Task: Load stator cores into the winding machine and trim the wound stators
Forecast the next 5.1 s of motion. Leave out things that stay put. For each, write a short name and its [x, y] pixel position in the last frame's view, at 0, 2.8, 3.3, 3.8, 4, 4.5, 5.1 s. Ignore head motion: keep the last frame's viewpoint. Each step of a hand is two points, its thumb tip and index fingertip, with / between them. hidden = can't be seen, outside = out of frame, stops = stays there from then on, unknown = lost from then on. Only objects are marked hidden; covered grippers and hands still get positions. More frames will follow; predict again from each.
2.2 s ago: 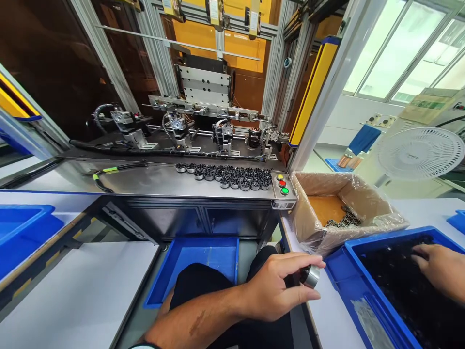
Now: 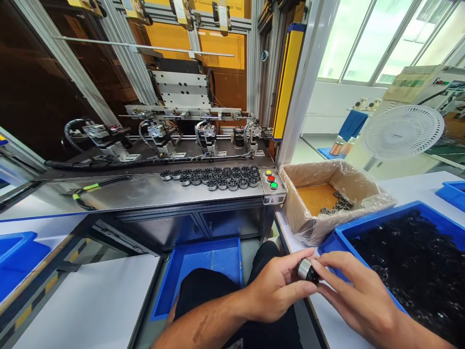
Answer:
steel stator core: hidden hidden hidden [313, 225] [307, 258] [328, 278] [319, 264]
black plastic end cap: hidden hidden hidden [353, 244] [339, 278] [337, 284] [327, 269]
left hand: [320, 295]/[321, 254] [343, 199]/[341, 195] [348, 196]/[344, 191] [320, 243]/[323, 219] [321, 289]/[316, 248] [346, 319]/[337, 264] [333, 296]/[327, 256]
right hand: [324, 284]/[312, 263] [359, 248]/[341, 252] [365, 250]/[347, 252] [361, 254]/[358, 251] [338, 284]/[335, 267] [339, 282]/[337, 276] [334, 273]/[327, 263]

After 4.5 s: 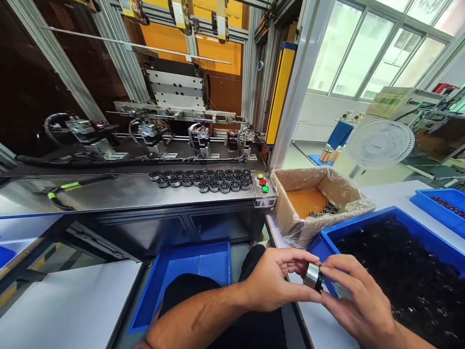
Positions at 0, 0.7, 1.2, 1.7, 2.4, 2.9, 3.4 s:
steel stator core: [312, 275] [304, 264] [304, 266] [303, 270] [294, 262] [283, 261] [296, 264]
black plastic end cap: [320, 281] [311, 268] [311, 268] [310, 273] [289, 262] [278, 261] [290, 263]
left hand: [325, 312]/[320, 263] [315, 293]/[312, 256] [314, 293]/[312, 257] [314, 300]/[312, 260] [307, 268]/[304, 251] [301, 293]/[296, 255] [307, 309]/[304, 254]
right hand: [322, 280]/[320, 273] [318, 272]/[311, 262] [315, 276]/[312, 261] [316, 283]/[309, 268] [345, 238]/[350, 235] unknown

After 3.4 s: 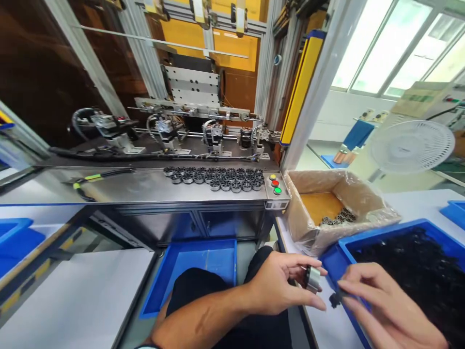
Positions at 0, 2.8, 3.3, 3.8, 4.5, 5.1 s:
green and black wire cutters: [87, 180] [87, 180] [87, 180] [80, 164] [67, 119] [78, 125]
right hand: [344, 298]/[334, 292] [70, 196]/[87, 177] [117, 203]/[102, 195] [73, 156]/[84, 178] [51, 104]/[50, 113] [65, 110]/[66, 119]

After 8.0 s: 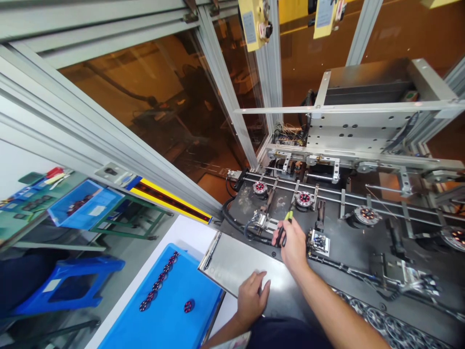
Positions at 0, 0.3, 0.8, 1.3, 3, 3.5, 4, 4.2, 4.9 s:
green and black wire cutters: [287, 219] [332, 258] [359, 241] [360, 238] hidden hidden [278, 281] stops
left hand: [267, 281]/[268, 275] [267, 281]/[267, 273] [269, 281]/[269, 274] [268, 281]/[268, 274] [246, 289]/[248, 278] [249, 292]/[250, 281] [244, 235]/[245, 229] [259, 196]/[257, 186] [262, 193]/[262, 186]
right hand: [282, 216]/[278, 223] [332, 274]/[319, 250] [363, 243]/[356, 242] [364, 240]/[357, 239] unknown

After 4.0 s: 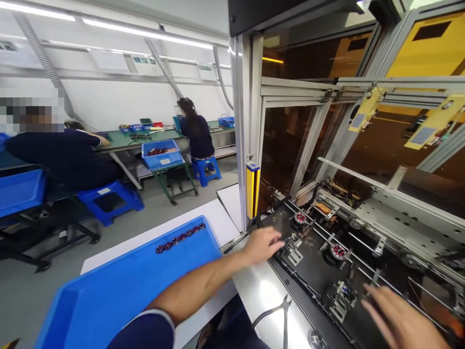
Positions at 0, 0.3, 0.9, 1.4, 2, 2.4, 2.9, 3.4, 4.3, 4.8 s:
copper-wound stator: [300, 218] [300, 218] [298, 218] [299, 218] [254, 264] hidden hidden hidden hidden hidden
copper-wound stator: [339, 251] [339, 251] [335, 250] [340, 247] [262, 285] [263, 278] stops
copper-wound stator: [399, 302] [399, 302] [399, 302] [399, 302] [399, 302] [399, 302] [401, 304] [397, 305] [420, 302] [329, 273]
left hand: [281, 244]/[280, 241] [299, 223]/[301, 215] [298, 223]/[299, 218] [302, 220]/[302, 215] [260, 268]/[257, 263] [275, 265]/[277, 263] [390, 309]/[400, 306] [390, 308]/[392, 300] [420, 317]/[417, 314] [333, 282]/[331, 285]
right hand: [363, 308]/[358, 294] [345, 261]/[341, 252] [331, 257]/[330, 250] [332, 247]/[335, 246] [256, 289]/[259, 285] [405, 343]/[395, 326] outside outside outside outside

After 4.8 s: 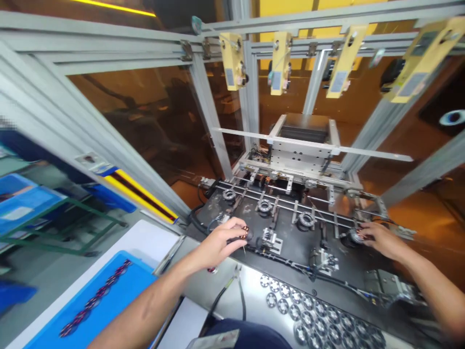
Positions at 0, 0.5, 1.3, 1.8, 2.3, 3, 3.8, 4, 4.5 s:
copper-wound stator: [245, 235] [191, 283] [196, 275] stops
copper-wound stator: [360, 236] [307, 253] [206, 286] stops
stator core with black end caps: hidden hidden [265, 306] [231, 325] [220, 319] [222, 256] [233, 194] stops
left hand: [247, 241]/[250, 243] [199, 287]/[199, 280] [213, 305]/[215, 295] [213, 316]/[248, 315] [216, 339]/[230, 302] [195, 287]/[202, 267] [198, 270]/[195, 256] stops

